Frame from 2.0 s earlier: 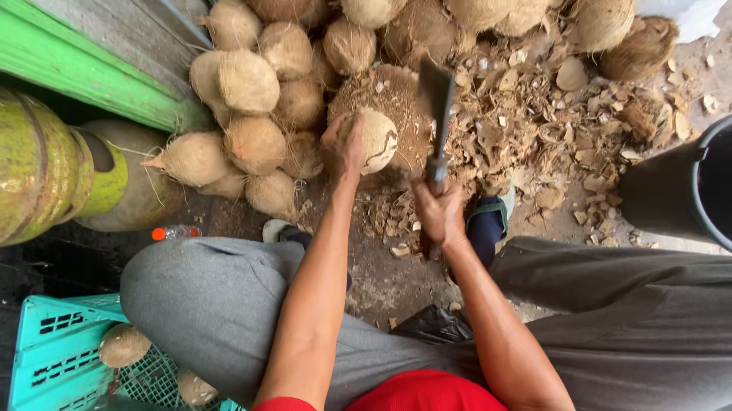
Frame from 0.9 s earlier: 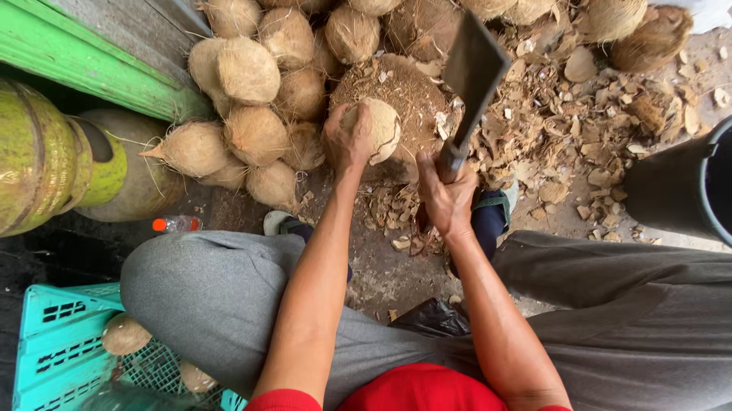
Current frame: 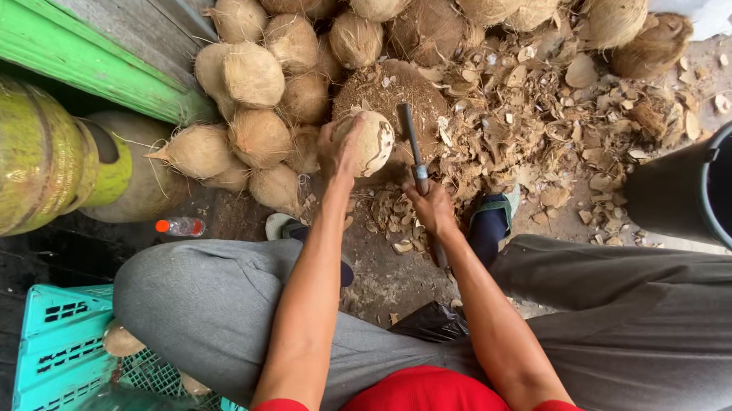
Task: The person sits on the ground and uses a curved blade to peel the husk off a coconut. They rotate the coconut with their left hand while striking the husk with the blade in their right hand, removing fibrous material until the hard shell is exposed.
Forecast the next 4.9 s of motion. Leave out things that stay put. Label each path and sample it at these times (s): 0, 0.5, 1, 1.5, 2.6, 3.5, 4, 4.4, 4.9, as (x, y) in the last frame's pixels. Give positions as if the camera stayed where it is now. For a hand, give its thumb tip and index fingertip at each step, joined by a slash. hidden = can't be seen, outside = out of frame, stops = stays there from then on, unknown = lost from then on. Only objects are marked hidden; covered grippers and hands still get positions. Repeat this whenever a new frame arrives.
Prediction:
pale partly peeled coconut: (365, 143) (370, 138) (369, 135) (372, 140) (364, 146) (363, 141) (370, 136) (370, 129) (375, 132)
cleaver blade with wooden handle: (420, 174) (433, 157) (414, 167) (441, 151) (415, 175) (408, 183) (441, 150) (448, 146) (450, 152)
left hand: (354, 118)/(344, 123) (361, 106)/(358, 122) (361, 101)/(348, 114) (369, 106)/(359, 125) (354, 112)/(353, 122) (350, 113)/(356, 118) (366, 105)/(352, 119) (366, 95)/(358, 121) (369, 93)/(362, 117)
right hand: (408, 186)/(417, 200) (412, 176)/(421, 195) (406, 178)/(410, 197) (416, 179)/(420, 194) (403, 189)/(411, 205) (397, 203)/(404, 212) (423, 176)/(426, 189) (420, 174)/(423, 188) (417, 171)/(423, 189)

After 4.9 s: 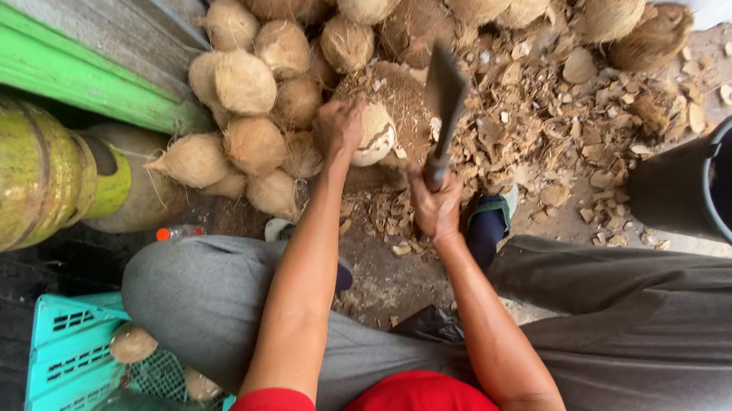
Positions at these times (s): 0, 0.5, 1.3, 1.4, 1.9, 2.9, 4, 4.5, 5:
pale partly peeled coconut: (366, 134) (367, 133) (356, 136) (358, 137) (359, 127) (355, 145) (364, 143) (358, 147) (355, 146)
cleaver blade with wooden handle: (439, 152) (417, 167) (404, 173) (412, 166) (428, 141) (418, 170) (452, 153) (406, 175) (408, 179)
left hand: (358, 95)/(352, 119) (360, 92)/(347, 119) (357, 111)/(343, 116) (359, 110)/(343, 113) (362, 117)/(345, 113) (368, 134)/(336, 118) (348, 120)/(342, 119) (352, 127)/(348, 117) (346, 128)/(342, 123)
right hand: (407, 171)/(414, 189) (406, 175)/(410, 189) (388, 185)/(398, 201) (396, 179)/(401, 191) (402, 172)/(411, 193) (399, 184)/(404, 196) (411, 178)/(417, 197) (400, 185)/(403, 199) (394, 192)/(397, 203)

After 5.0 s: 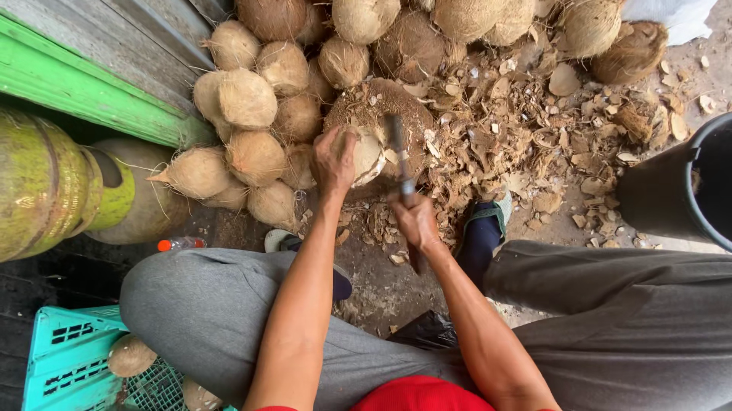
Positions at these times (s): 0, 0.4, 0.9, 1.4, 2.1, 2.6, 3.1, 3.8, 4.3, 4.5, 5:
cleaver blade with wooden handle: (406, 186) (419, 176) (403, 191) (404, 191) (401, 183) (403, 193) (425, 166) (398, 188) (398, 202) (400, 197) (405, 191)
left hand: (345, 138)/(342, 133) (345, 142)/(338, 135) (330, 139)/(329, 135) (348, 141)/(331, 135) (356, 138)/(339, 140) (335, 140)/(324, 140) (336, 133)/(337, 142) (331, 130)/(327, 138) (327, 130)/(334, 152) (332, 130)/(339, 141) (342, 127)/(345, 142)
right hand: (392, 198)/(396, 209) (403, 191)/(404, 202) (387, 204)/(391, 213) (387, 201)/(394, 209) (393, 197)/(404, 213) (388, 211)/(408, 219) (400, 188)/(402, 199) (385, 205)/(393, 218) (387, 206)/(395, 221) (387, 203)/(396, 211) (391, 199)/(398, 215)

